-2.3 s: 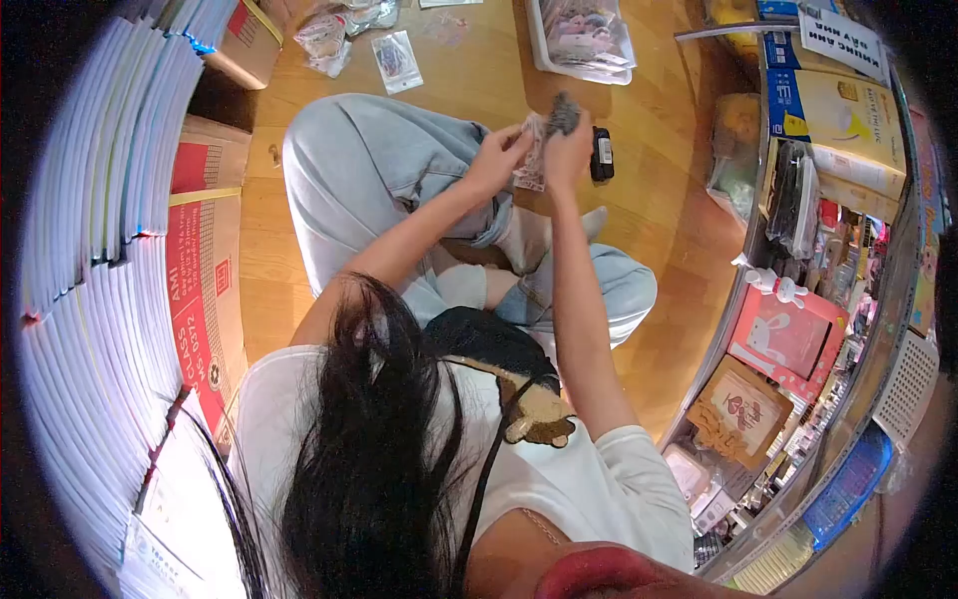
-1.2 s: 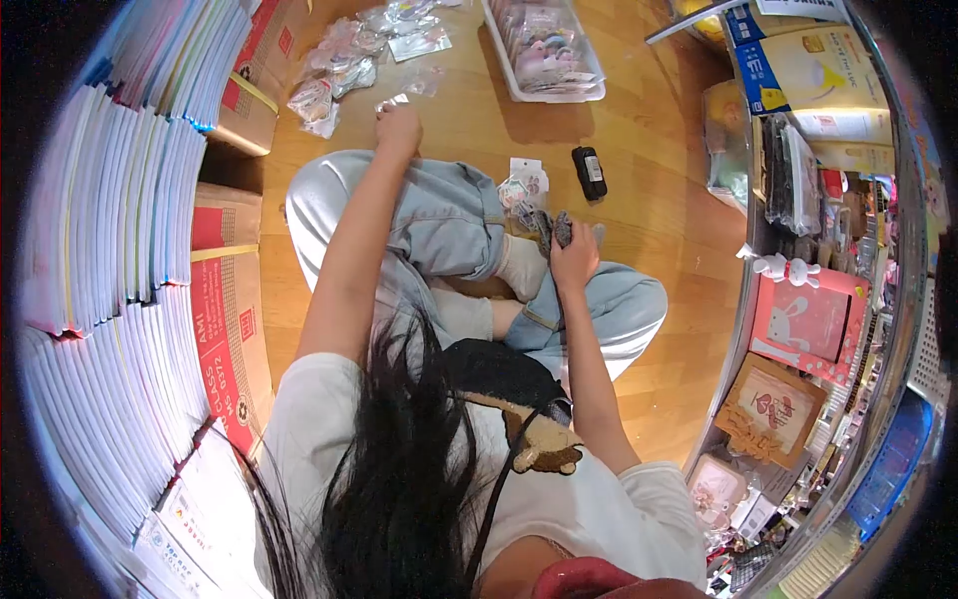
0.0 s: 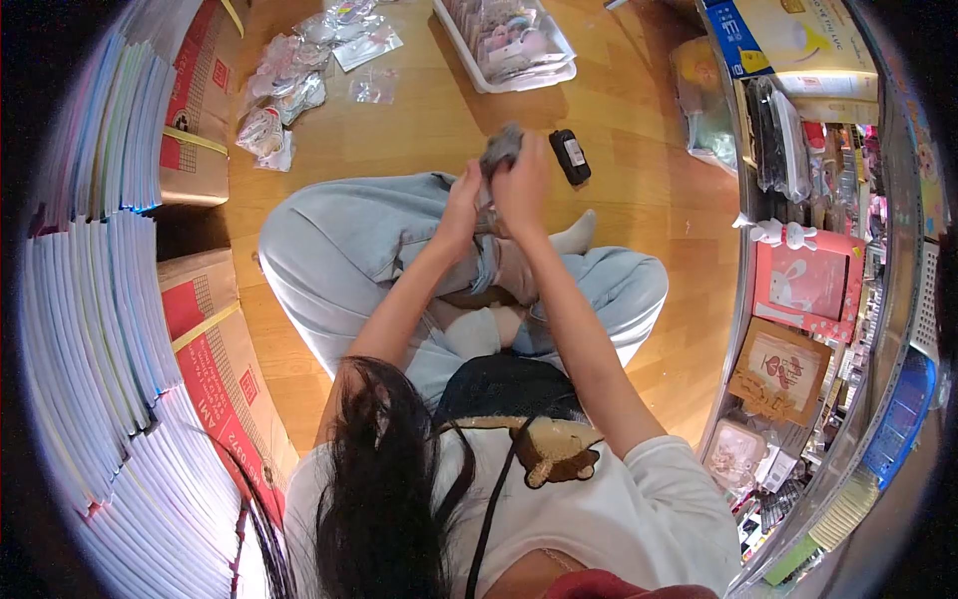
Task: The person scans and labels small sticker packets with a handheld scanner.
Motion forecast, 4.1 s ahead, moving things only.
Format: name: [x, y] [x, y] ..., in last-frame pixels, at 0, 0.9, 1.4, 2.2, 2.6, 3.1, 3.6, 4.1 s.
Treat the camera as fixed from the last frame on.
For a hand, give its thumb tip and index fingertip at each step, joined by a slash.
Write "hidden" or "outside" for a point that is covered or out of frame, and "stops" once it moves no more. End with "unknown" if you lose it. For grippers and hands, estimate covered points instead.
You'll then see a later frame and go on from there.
gray cleaning cloth: [501, 148] [485, 170] [486, 180] [501, 151] [519, 148] [539, 217] [502, 167] [626, 276]
white packet with dark oval design: [484, 187] [497, 146] [505, 159] [511, 176] [514, 186] [555, 207] [590, 241] [624, 306]
left hand: [468, 154]/[500, 166] [459, 156]/[492, 159] [461, 159]/[499, 163] [482, 169]/[497, 165] [491, 166]/[505, 164] [542, 237]/[561, 201] [505, 197]/[505, 164] [607, 289]/[644, 257]
right hand: [504, 159]/[516, 135] [476, 195]/[492, 159] [476, 195]/[490, 162] [497, 168]/[504, 147] [523, 141]/[506, 143] [578, 179]/[529, 178] [600, 218]/[578, 208] [634, 259]/[614, 235]

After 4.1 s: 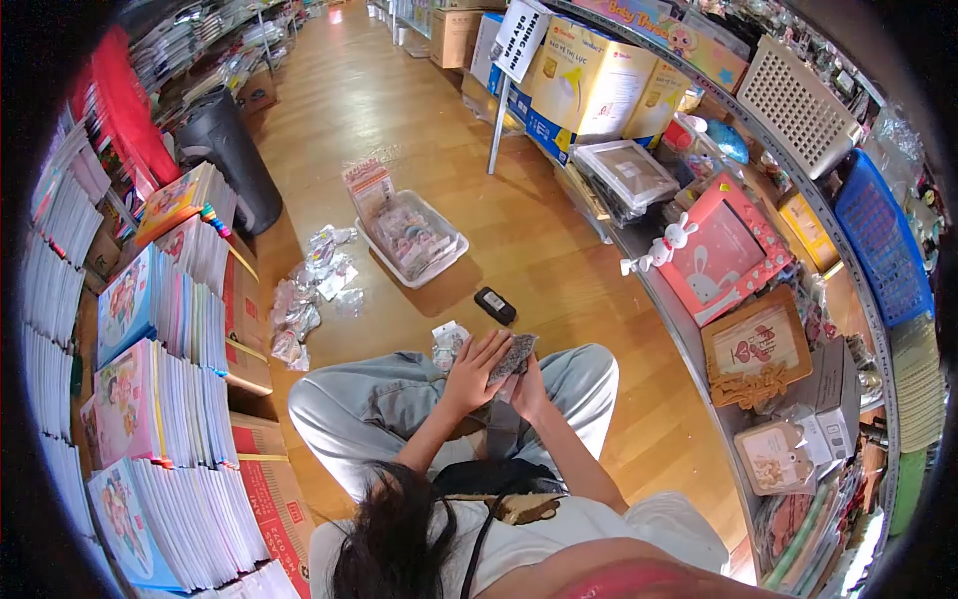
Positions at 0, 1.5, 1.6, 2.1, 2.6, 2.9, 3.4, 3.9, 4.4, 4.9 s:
gray cleaning cloth: [510, 361] [485, 348] [488, 349] [489, 356] [462, 354] [433, 325] [347, 326] [421, 349] [433, 356] [426, 339]
white packet with dark oval design: [510, 380] hidden hidden hidden hidden [449, 381] [446, 350] hidden hidden hidden
square packet with pale stickers: hidden hidden hidden hidden hidden hidden hidden hidden [285, 347] [367, 323]
left hand: [505, 377]/[512, 341] [485, 362]/[481, 345] [489, 368]/[481, 340] [493, 370]/[481, 339] [462, 345]/[459, 333] [425, 325]/[420, 327] [330, 315]/[342, 324] [367, 340]/[365, 325] [287, 352]/[273, 345] [344, 315]/[362, 307]
right hand: [524, 348]/[500, 340] [515, 336]/[480, 333] [505, 338]/[477, 335] [517, 334]/[481, 335] [473, 340]/[454, 341] [444, 361]/[442, 373] [442, 336]/[451, 308] [431, 329]/[411, 332] [442, 336]/[426, 339] [435, 317]/[439, 311]

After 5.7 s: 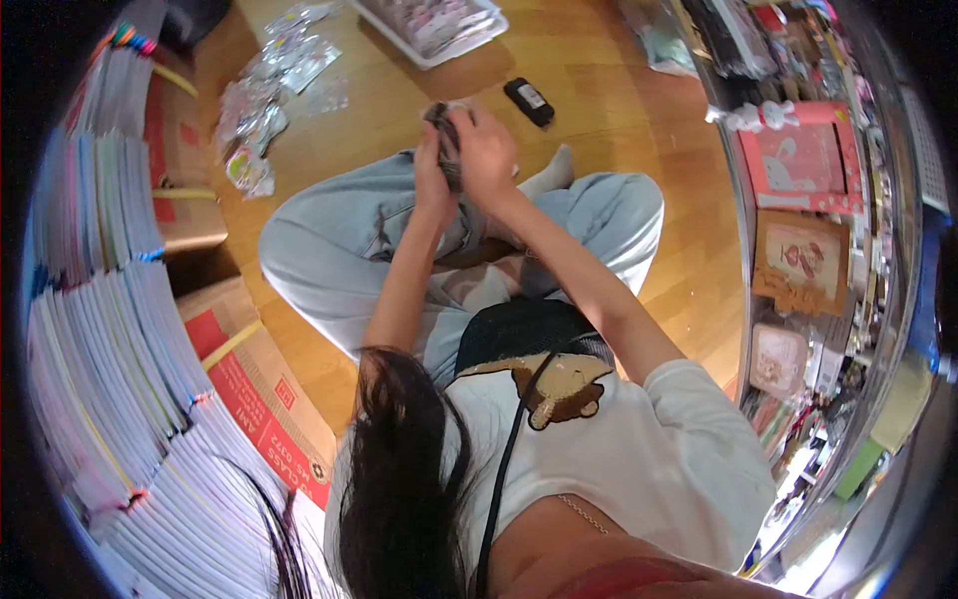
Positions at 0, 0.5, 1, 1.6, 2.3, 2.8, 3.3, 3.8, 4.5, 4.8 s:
gray cleaning cloth: [445, 138] [462, 127] [459, 120] [458, 105] [504, 99] [459, 139] [451, 125] [457, 122] [436, 137] [478, 112]
square packet with pale stickers: hidden hidden hidden hidden [478, 140] [447, 136] hidden hidden [439, 114] [457, 134]
left hand: [424, 126]/[454, 117] [449, 147]/[470, 138] [443, 141]/[469, 133] [447, 137]/[476, 137] [445, 131]/[469, 132] [437, 133]/[447, 124] [413, 133]/[455, 125] [420, 128]/[455, 123] [417, 125]/[442, 120] [440, 132]/[446, 129]
right hand: [449, 130]/[456, 118] [455, 125]/[476, 115] [460, 123]/[474, 109] [459, 113]/[483, 90] [507, 101]/[521, 89] [443, 130]/[465, 126] [443, 121]/[458, 110] [453, 114]/[468, 109] [439, 138]/[442, 123] [477, 101]/[485, 89]

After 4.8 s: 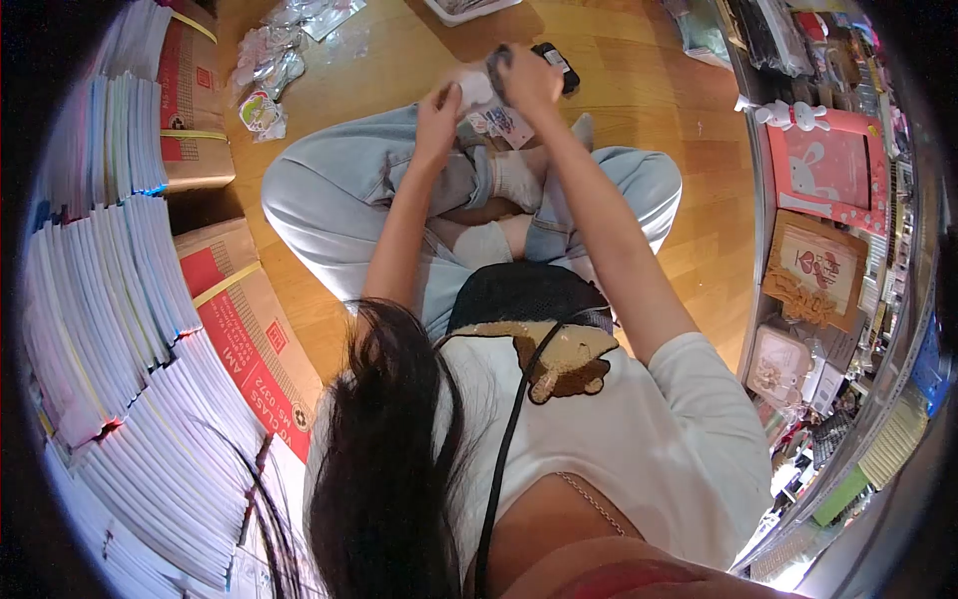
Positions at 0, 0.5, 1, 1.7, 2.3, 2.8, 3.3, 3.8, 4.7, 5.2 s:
gray cleaning cloth: [500, 70] [558, 125] [542, 126] [542, 125] [478, 91] [466, 99] [475, 91] [477, 92] [472, 83] [463, 79]
square packet with pale stickers: [474, 88] [491, 99] stops
packet with round green sticker: [260, 112] [260, 112] [257, 103] [262, 100] [496, 54] [475, 60] hidden hidden hidden hidden
small white sticker packet: [272, 129] [272, 129] [272, 129] [293, 114] stops
left hand: [457, 85]/[464, 83] [494, 100]/[484, 72] [278, 105]/[254, 103] [260, 96]/[262, 97] [458, 79]/[485, 79] [435, 81]/[480, 82] [432, 90]/[463, 83] [419, 89]/[481, 84] [435, 81]/[470, 76] [434, 83]/[468, 77]
right hand: [499, 59]/[509, 49] [555, 111]/[562, 107] [541, 115]/[554, 115] [542, 115]/[555, 114] [483, 81]/[494, 63] [467, 96]/[473, 63] [456, 96]/[455, 67] [468, 108]/[471, 75] [462, 88]/[487, 60] [452, 87]/[478, 50]

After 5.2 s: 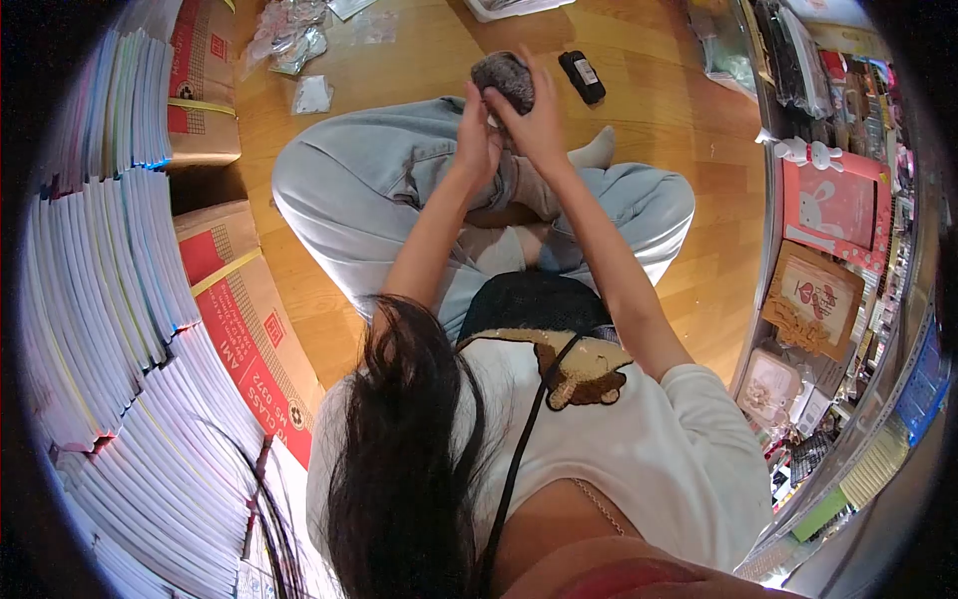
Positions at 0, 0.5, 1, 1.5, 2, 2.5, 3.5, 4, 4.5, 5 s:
gray cleaning cloth: [504, 81] [571, 74] [586, 104] [557, 91] [513, 92] [531, 63] [511, 70] [514, 68] [524, 71] [606, 150]
packet with round green sticker: hidden [494, 76] [551, 93] [519, 100] [512, 100] [506, 101] [503, 112] [501, 106] [506, 98] [514, 106]
left hand: [474, 80]/[506, 79] [482, 78]/[504, 71] [497, 74]/[504, 71] [497, 77]/[525, 75] [487, 89]/[518, 89] [500, 87]/[519, 81] [482, 88]/[517, 85] [477, 89]/[512, 83] [508, 88]/[524, 101] [514, 85]/[487, 62]
right hand: [492, 87]/[523, 53] [572, 68]/[574, 61] [571, 107]/[565, 94] [550, 95]/[564, 67] [494, 102]/[511, 75] [510, 71]/[517, 72] [503, 91]/[513, 54] [503, 80]/[514, 48] [528, 78]/[537, 55] [618, 135]/[632, 122]

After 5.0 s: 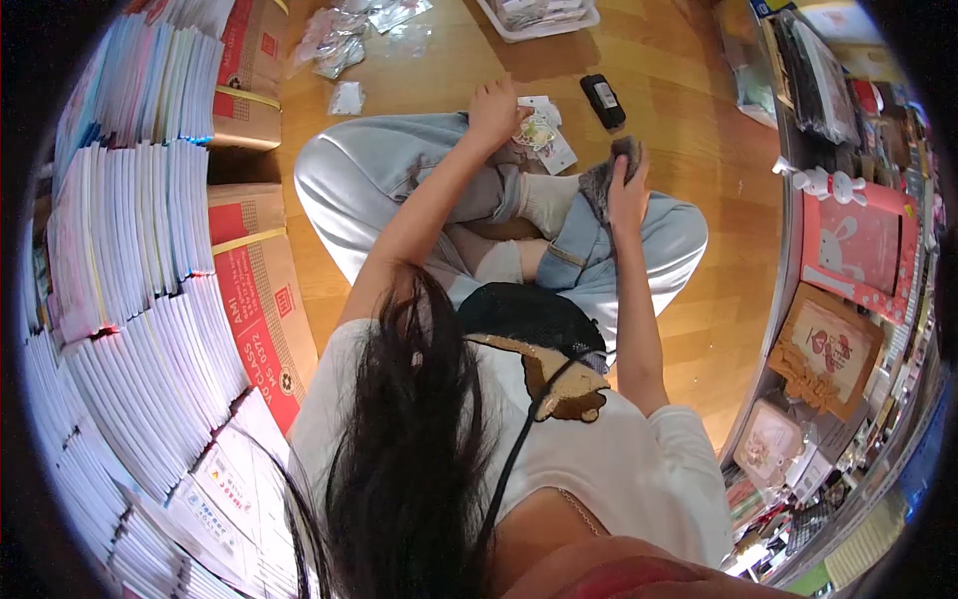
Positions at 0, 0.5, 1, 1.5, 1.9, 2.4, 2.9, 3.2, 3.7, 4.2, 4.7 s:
gray cleaning cloth: [612, 172] [582, 181] [580, 180] [594, 177] [605, 163] [549, 132] [555, 136] [566, 132] [509, 117] [498, 77] [490, 73]
clear packet with white scalloped card: hidden hidden [350, 46] [396, 30] [467, 70] [494, 109] [513, 117] [517, 111] [493, 94] [489, 103] [484, 108]
left hand: [529, 104]/[506, 81] [345, 64]/[329, 59] [359, 56]/[346, 54] [377, 36]/[387, 31] [440, 65]/[458, 64] [475, 76]/[488, 90] [504, 93]/[518, 104] [520, 110]/[530, 116] [480, 78]/[510, 75] [464, 88]/[514, 85] [463, 90]/[509, 85]
right hand: [623, 156]/[642, 145] [576, 197]/[592, 165] [574, 194]/[590, 162] [579, 186]/[605, 161] [613, 155]/[626, 153] [536, 123]/[551, 113] [535, 126]/[538, 125] [553, 117]/[560, 113] [505, 118]/[515, 101] [497, 81]/[509, 74] [490, 82]/[491, 58]

